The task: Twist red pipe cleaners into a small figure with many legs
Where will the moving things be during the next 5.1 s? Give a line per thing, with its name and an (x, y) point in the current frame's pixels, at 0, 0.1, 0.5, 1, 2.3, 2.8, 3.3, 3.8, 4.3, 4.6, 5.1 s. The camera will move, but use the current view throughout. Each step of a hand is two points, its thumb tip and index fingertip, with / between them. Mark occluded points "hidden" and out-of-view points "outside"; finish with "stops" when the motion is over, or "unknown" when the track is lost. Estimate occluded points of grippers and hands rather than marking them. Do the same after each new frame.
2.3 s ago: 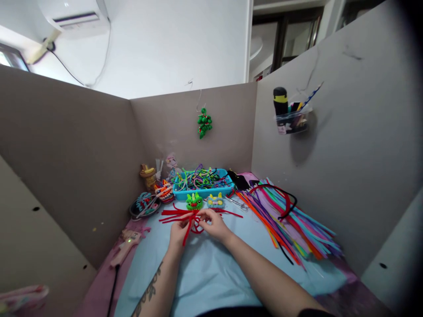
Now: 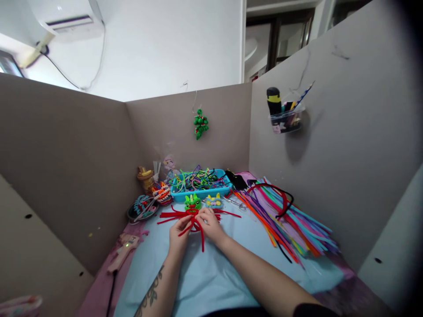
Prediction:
left hand: (193, 223)/(191, 216) (190, 221)/(188, 215) (193, 223)/(192, 220) (198, 228)/(197, 222) (199, 227)/(197, 223) (193, 223)/(190, 219) (194, 223)/(191, 214) (195, 223)/(191, 215) (191, 221)/(189, 215) (192, 223)/(190, 219) (193, 222)/(192, 215)
right hand: (198, 217)/(193, 221) (196, 219)/(192, 218) (197, 221)/(196, 224) (203, 213)/(202, 212) (199, 219)/(199, 220) (201, 211)/(201, 216) (198, 217)/(197, 219) (199, 215)/(198, 218) (201, 222)/(194, 220) (198, 225)/(193, 225) (199, 221)/(197, 222)

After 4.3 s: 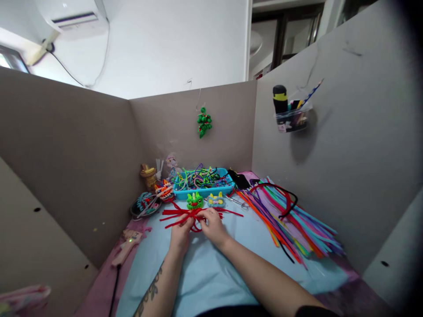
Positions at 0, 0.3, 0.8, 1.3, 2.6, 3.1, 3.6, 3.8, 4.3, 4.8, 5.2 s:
right hand: (203, 220)/(196, 218) (200, 222)/(195, 222) (201, 218)/(199, 219) (201, 218)/(200, 220) (201, 216)/(199, 223) (201, 218)/(199, 221) (203, 220)/(200, 221) (203, 222)/(200, 223) (202, 222)/(199, 221) (201, 222)/(194, 220) (199, 226)/(191, 225)

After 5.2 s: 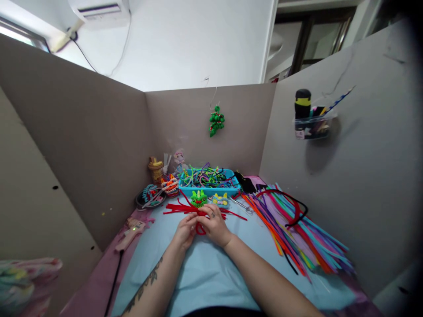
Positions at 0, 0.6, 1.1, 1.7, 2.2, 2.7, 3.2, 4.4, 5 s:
right hand: (203, 223)/(195, 221) (202, 221)/(198, 223) (206, 216)/(203, 215) (206, 214)/(204, 214) (206, 217)/(204, 217) (207, 217)/(205, 218) (208, 216)/(203, 217) (206, 214)/(205, 218) (206, 212)/(207, 217)

